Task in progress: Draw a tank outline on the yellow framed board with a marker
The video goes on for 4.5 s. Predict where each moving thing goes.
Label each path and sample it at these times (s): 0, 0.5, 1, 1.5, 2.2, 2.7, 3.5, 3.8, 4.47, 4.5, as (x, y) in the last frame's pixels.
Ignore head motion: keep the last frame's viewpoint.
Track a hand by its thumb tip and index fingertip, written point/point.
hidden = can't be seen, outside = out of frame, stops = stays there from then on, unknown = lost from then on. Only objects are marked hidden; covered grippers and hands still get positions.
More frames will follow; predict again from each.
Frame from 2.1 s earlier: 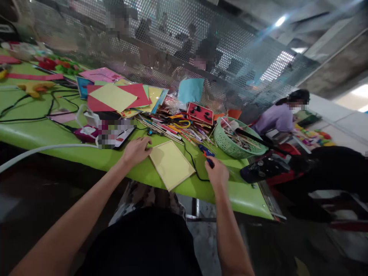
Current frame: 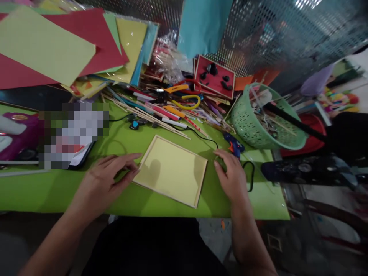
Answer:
red framed board with black stones: (215, 77) (215, 77) (215, 77) (215, 77) (215, 77) (215, 77) (214, 73) (210, 66) (262, 26) (265, 18)
left hand: (136, 170)/(141, 157) (139, 171)/(141, 161) (140, 171)/(144, 160) (139, 171)/(143, 159) (124, 167)/(123, 169) (127, 167)/(126, 167) (132, 171)/(134, 169) stops
right hand: (217, 162)/(214, 153) (210, 165)/(204, 153) (210, 165)/(206, 157) (210, 165)/(205, 157) (209, 166)/(206, 155) (220, 142)/(216, 130) (203, 93)/(207, 77) (219, 75)/(218, 75) (308, 5)/(278, 28) outside/(281, 22)

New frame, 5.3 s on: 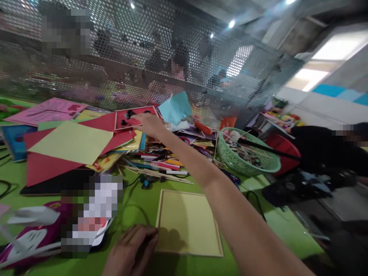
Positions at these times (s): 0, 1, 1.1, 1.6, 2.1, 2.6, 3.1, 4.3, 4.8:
red framed board with black stones: (135, 118) (130, 123) stops
purple paper with tank drawings: hidden (201, 120) (202, 114) (176, 145) (179, 149) stops
white marker: (175, 172) (175, 172) (175, 172) (175, 172) (175, 172) (175, 172) (175, 172) (183, 168) (200, 186)
black marker cap: (189, 175) (189, 175) (189, 175) (189, 175) (189, 175) (189, 175) (189, 175) hidden (183, 191)
left hand: (154, 240)/(158, 238) (155, 235)/(156, 230) (156, 233)/(156, 230) (159, 233)/(157, 232) (158, 233)/(156, 230) (166, 232)/(162, 229) (174, 197)/(175, 191) (169, 193)/(167, 193) (184, 193)/(182, 193)
right hand: (136, 126)/(134, 119) (222, 112)/(214, 108) (225, 109)/(217, 102) (182, 162)/(179, 157) (205, 146)/(207, 137) (196, 174)/(193, 173) (211, 193)/(210, 193) (192, 169)/(190, 170) (208, 188)/(207, 185)

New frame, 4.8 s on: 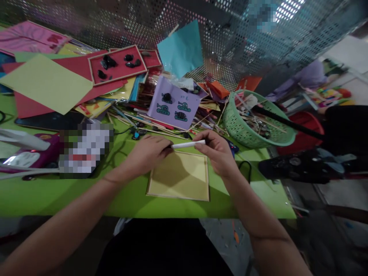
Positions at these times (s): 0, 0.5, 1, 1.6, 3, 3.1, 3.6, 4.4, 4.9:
white marker: (189, 144) (202, 153) (201, 151) (199, 150) (219, 149) (250, 143) (222, 182) (230, 167) (210, 168)
black marker cap: (170, 146) (177, 158) (176, 158) (177, 156) (181, 158) (164, 150) (150, 181) (155, 185) (158, 193)
left hand: (172, 148)/(171, 149) (180, 160)/(176, 159) (180, 161)/(174, 159) (180, 160)/(173, 158) (182, 159)/(171, 163) (171, 152)/(163, 160) (151, 181)/(158, 174) (158, 189)/(160, 183) (160, 196)/(158, 194)
right hand: (195, 145)/(195, 142) (189, 155)/(189, 150) (190, 150)/(190, 150) (193, 147)/(192, 149) (221, 137)/(219, 147) (252, 135)/(246, 146) (214, 185)/(211, 171) (223, 167)/(220, 158) (206, 165)/(203, 162)

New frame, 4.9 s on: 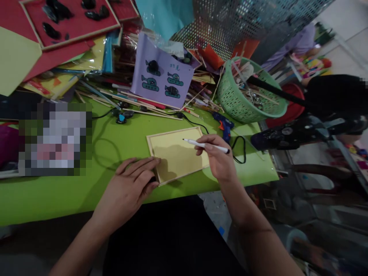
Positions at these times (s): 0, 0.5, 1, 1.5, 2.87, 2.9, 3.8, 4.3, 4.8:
white marker: (206, 146) (183, 149) (181, 146) (180, 148) (185, 150) (184, 151) (180, 153) (188, 150) (194, 147)
left hand: (157, 181)/(154, 179) (156, 180)/(156, 178) (157, 181)/(161, 177) (157, 181)/(161, 175) (157, 181)/(160, 177) (157, 181)/(159, 178) stops
right hand: (203, 144)/(199, 141) (175, 148)/(179, 147) (173, 145)/(176, 145) (171, 147)/(176, 146) (176, 149)/(180, 150) (175, 150)/(179, 150) (172, 153)/(175, 153) (180, 148)/(183, 150) (187, 145)/(189, 147)

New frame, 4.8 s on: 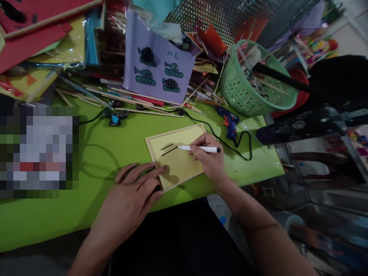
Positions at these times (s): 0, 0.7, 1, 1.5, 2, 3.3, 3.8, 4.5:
white marker: (199, 149) (187, 152) (185, 153) (185, 152) (183, 153) (196, 147) (188, 151) (183, 154)
right hand: (191, 146)/(194, 148) (176, 152)/(183, 151) (173, 154)/(180, 152) (175, 152)/(182, 151) (172, 154)/(179, 153) (188, 145)/(193, 146) (178, 152)/(184, 151) (172, 154)/(178, 153)

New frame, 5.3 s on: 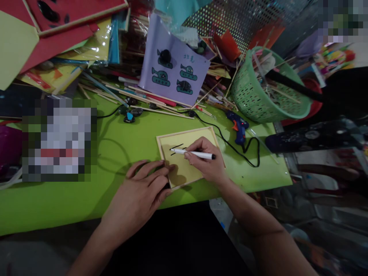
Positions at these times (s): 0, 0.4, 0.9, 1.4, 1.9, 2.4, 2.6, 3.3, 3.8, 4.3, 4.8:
white marker: (194, 154) (193, 154) (192, 155) (193, 157) (209, 148) (206, 148) (205, 149) (209, 150) (206, 143) (199, 145) (197, 147)
right hand: (184, 154)/(188, 153) (183, 154)/(188, 153) (181, 156)/(187, 154) (184, 157)/(189, 156) (201, 146)/(204, 147) (198, 146)/(202, 147) (198, 146)/(201, 147) (200, 147)/(206, 149) (199, 147)/(198, 141) (193, 145)/(196, 145) (189, 148)/(192, 146)

